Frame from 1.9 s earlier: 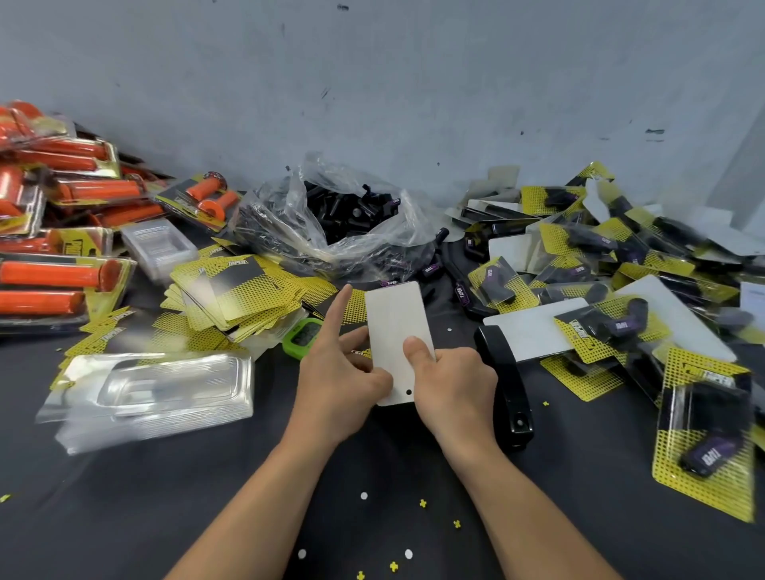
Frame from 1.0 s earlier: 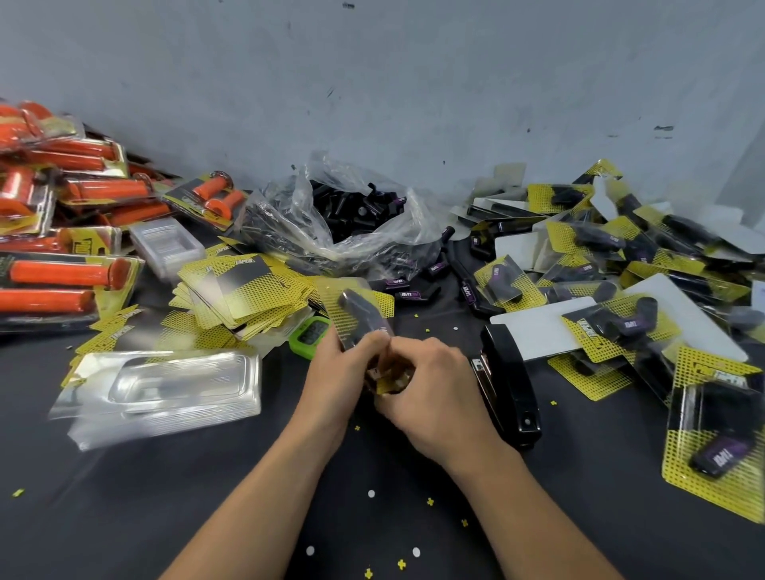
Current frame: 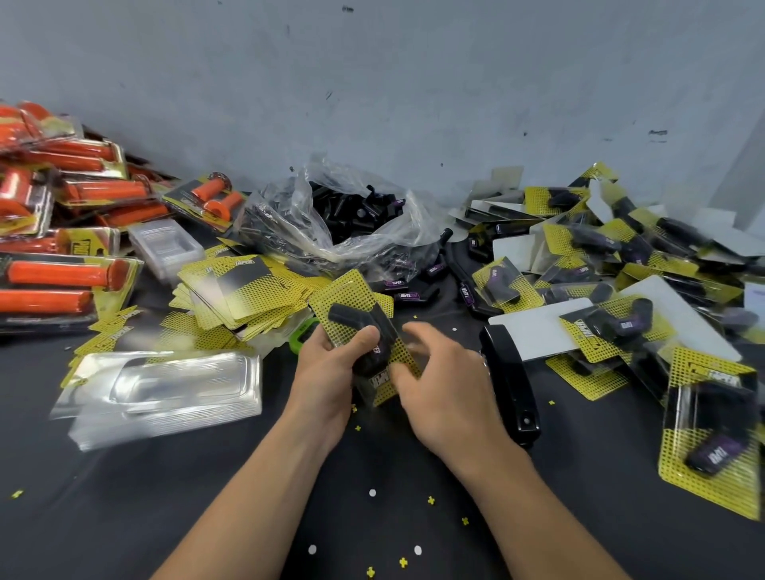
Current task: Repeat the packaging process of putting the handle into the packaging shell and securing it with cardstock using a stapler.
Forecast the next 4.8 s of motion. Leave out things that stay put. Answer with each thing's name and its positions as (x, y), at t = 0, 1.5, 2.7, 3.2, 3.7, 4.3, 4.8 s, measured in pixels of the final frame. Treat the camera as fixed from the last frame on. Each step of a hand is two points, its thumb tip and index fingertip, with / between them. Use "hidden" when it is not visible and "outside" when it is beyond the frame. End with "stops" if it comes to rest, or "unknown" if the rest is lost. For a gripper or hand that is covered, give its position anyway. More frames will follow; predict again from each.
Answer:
assembled yellow blister pack with black handle: (362, 335) (338, 318) (357, 314) (353, 316) (352, 332) (358, 336) (389, 345)
black stapler: (512, 383) (400, 371) (395, 365) (394, 365) (453, 372) hidden hidden
left hand: (376, 335)/(373, 323) (338, 310)/(340, 289) (360, 320)/(369, 304) (357, 320)/(364, 305) (356, 321)/(355, 309) (364, 323)/(365, 313) (399, 338)/(403, 322)
right hand: (394, 358)/(399, 327) (377, 407)/(389, 373) (376, 382)/(388, 366) (375, 379)/(387, 370) (474, 337)/(474, 295) (420, 344)/(418, 306) (406, 384)/(395, 339)

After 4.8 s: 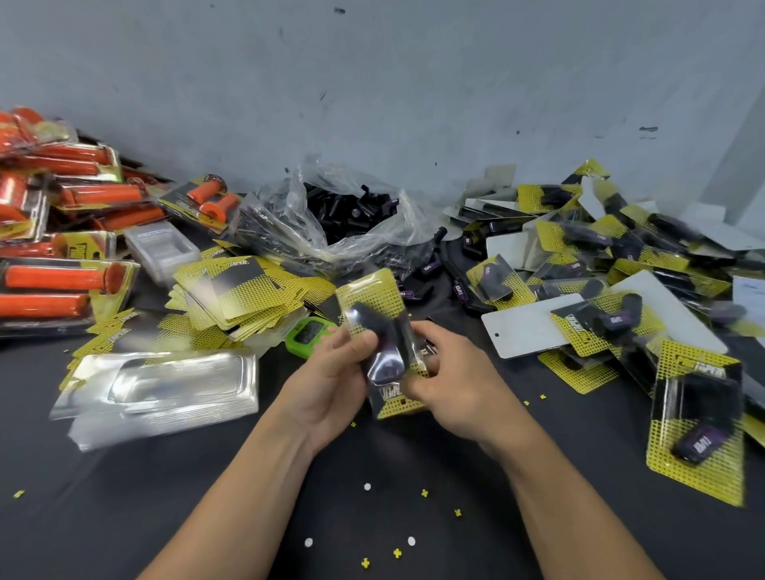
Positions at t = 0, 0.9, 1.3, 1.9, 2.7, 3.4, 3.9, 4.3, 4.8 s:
yellow and black backing card with white reverse: hidden (222, 283) (212, 273) (357, 312) (352, 344) (376, 329) (366, 358) (380, 376) (381, 411)
clear plastic packaging shell: (163, 381) (163, 381) (163, 381) (163, 381) (190, 381) (272, 307) (368, 337) (342, 332) (350, 348)
left hand: (391, 336)/(396, 321) (345, 331)/(352, 321) (284, 299)/(259, 280) (362, 358)/(375, 355) (201, 361)/(230, 324) (250, 289)/(259, 285) (354, 329)/(346, 341) (340, 325)/(357, 315) (341, 338)/(329, 322)
right hand: (399, 381)/(388, 337) (368, 360)/(362, 319) (335, 352)/(352, 325) (397, 314)/(387, 334) (375, 354)/(380, 324) (402, 337)/(406, 302) (396, 341)/(385, 368) (403, 332)/(400, 381) (420, 294)/(424, 285)

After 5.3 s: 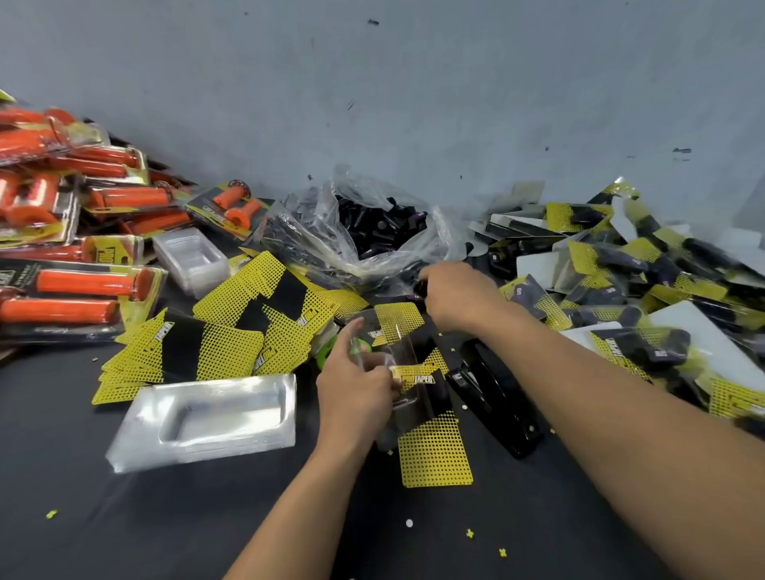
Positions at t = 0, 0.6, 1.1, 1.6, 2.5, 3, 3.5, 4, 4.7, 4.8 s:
clear plastic packaging shell: (404, 371) (412, 405) (419, 414) (405, 388) (417, 389) (412, 394) (417, 380) (422, 386) (375, 371) (374, 369)
black angled handle with purple label: (421, 289) (423, 376) (417, 379) (428, 368) (394, 361) (426, 359) (407, 356) (412, 365) (355, 345) (355, 346)
left hand: (384, 369)/(362, 310) (388, 346)/(404, 323) (390, 351)/(416, 348) (382, 349)/(390, 350) (389, 357)/(390, 347) (377, 342)/(391, 338) (374, 347)/(391, 330) (406, 370)/(414, 352) (354, 345)/(349, 331) (353, 346)/(348, 329)
right hand: (443, 300)/(427, 286) (435, 367)/(432, 334) (422, 377)/(423, 337) (449, 361)/(469, 355) (400, 378)/(426, 399) (436, 358)/(450, 352) (425, 361)/(435, 363) (412, 378)/(417, 372) (422, 435)/(430, 383) (414, 426)/(431, 384)

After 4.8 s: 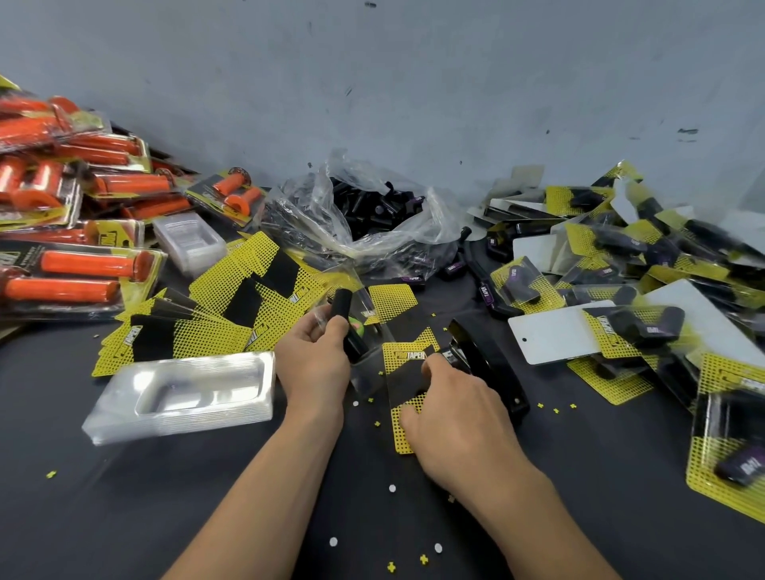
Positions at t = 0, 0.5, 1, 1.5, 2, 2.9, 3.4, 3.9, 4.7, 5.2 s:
yellow and black backing card with white reverse: (408, 392) (426, 366) (470, 346) (516, 329) (436, 337) (400, 361) (413, 452) (415, 426) (421, 456) (426, 435)
clear plastic packaging shell: (357, 337) (363, 328) (368, 330) (379, 339) (380, 351) (385, 309) (405, 329) (386, 321) (366, 321) (385, 322)
black angled handle with purple label: (345, 323) (351, 317) (363, 318) (373, 324) (374, 329) (380, 315) (406, 324) (380, 311) (358, 317) (379, 320)
left hand: (343, 323)/(340, 307) (343, 323)/(349, 318) (356, 322)/(369, 321) (366, 323)/(368, 316) (366, 325)/(369, 314) (375, 330)/(369, 314) (395, 339)/(401, 315) (372, 324)/(374, 305) (349, 316)/(344, 303) (374, 322)/(368, 307)
right hand: (401, 399)/(420, 359) (441, 385)/(432, 362) (474, 340)/(456, 333) (465, 348)/(471, 352) (432, 371)/(413, 338) (451, 343)/(457, 317) (416, 369)/(398, 347) (395, 344)/(442, 319) (388, 379)/(410, 377) (418, 357)/(426, 392)

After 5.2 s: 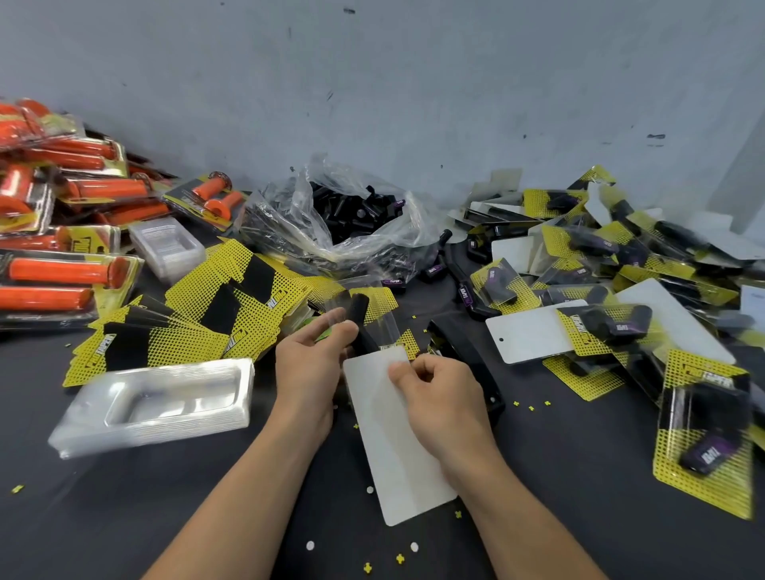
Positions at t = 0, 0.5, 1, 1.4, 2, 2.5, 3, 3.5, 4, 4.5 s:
yellow and black backing card with white reverse: (398, 435) (407, 439) (409, 437) (412, 437) (408, 439) (399, 417) (388, 385) (391, 379) (386, 359) (363, 353)
clear plastic packaging shell: (365, 325) (379, 329) (382, 331) (390, 333) (387, 333) (385, 324) (361, 310) (376, 302) hidden hidden
black angled handle with purple label: (359, 323) (375, 334) (378, 337) (389, 340) (384, 341) (388, 329) (369, 312) (379, 306) hidden hidden
left hand: (353, 325)/(347, 310) (354, 343)/(352, 324) (360, 357)/(355, 333) (371, 382)/(364, 335) (372, 386)/(359, 301) (370, 353)/(365, 313) (343, 340)/(351, 319) (375, 389)/(355, 305) (356, 336)/(353, 330) (298, 312)/(310, 326)
right hand: (397, 358)/(404, 393) (411, 361)/(411, 371) (418, 355)/(415, 367) (421, 356)/(417, 371) (389, 390)/(405, 361) (389, 358)/(405, 384) (394, 389)/(398, 366) (403, 388)/(404, 365) (395, 358)/(405, 375) (393, 385)/(393, 365)

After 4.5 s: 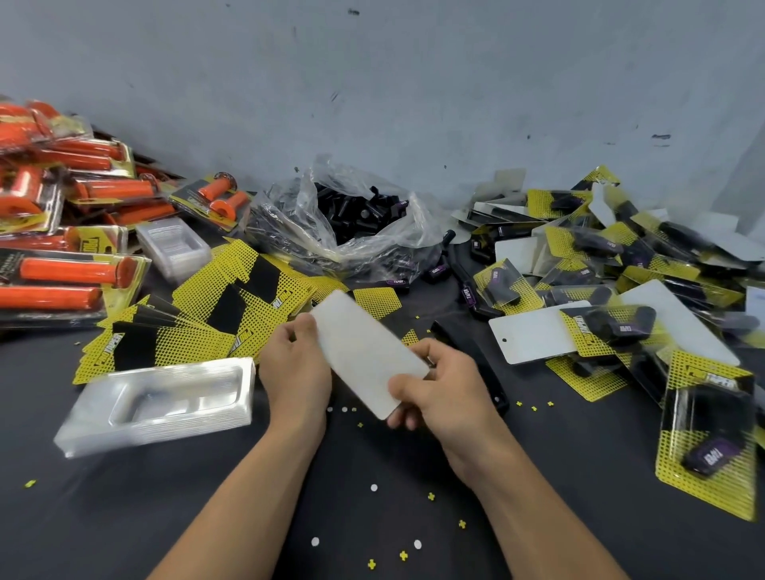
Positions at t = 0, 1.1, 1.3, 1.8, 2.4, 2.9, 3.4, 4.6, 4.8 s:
black stapler: (478, 365) (478, 365) (478, 365) (436, 350) (406, 376) (396, 374) (395, 375) (389, 376) (390, 379)
yellow and black backing card with white reverse: (367, 353) (375, 338) (368, 337) (353, 333) (337, 316) (336, 307) (351, 313) stops
clear plastic packaging shell: hidden (373, 339) (367, 338) (350, 334) (335, 318) (334, 309) (349, 315) stops
black angled handle with purple label: hidden (371, 324) (360, 323) (347, 323) (331, 312) (327, 308) (341, 311) stops
left hand: (302, 311)/(315, 325) (368, 323)/(381, 318) (357, 324)/(368, 319) (351, 329)/(355, 317) (332, 314)/(337, 302) (326, 308)/(340, 289) (337, 314)/(351, 298) stops
right hand: (397, 385)/(397, 365) (397, 389)/(388, 387) (393, 380)/(391, 375) (442, 338)/(446, 372) (396, 408)/(408, 371) (389, 407)/(386, 372) (388, 409)/(384, 368) (386, 400)/(385, 370) (387, 397)/(388, 373)

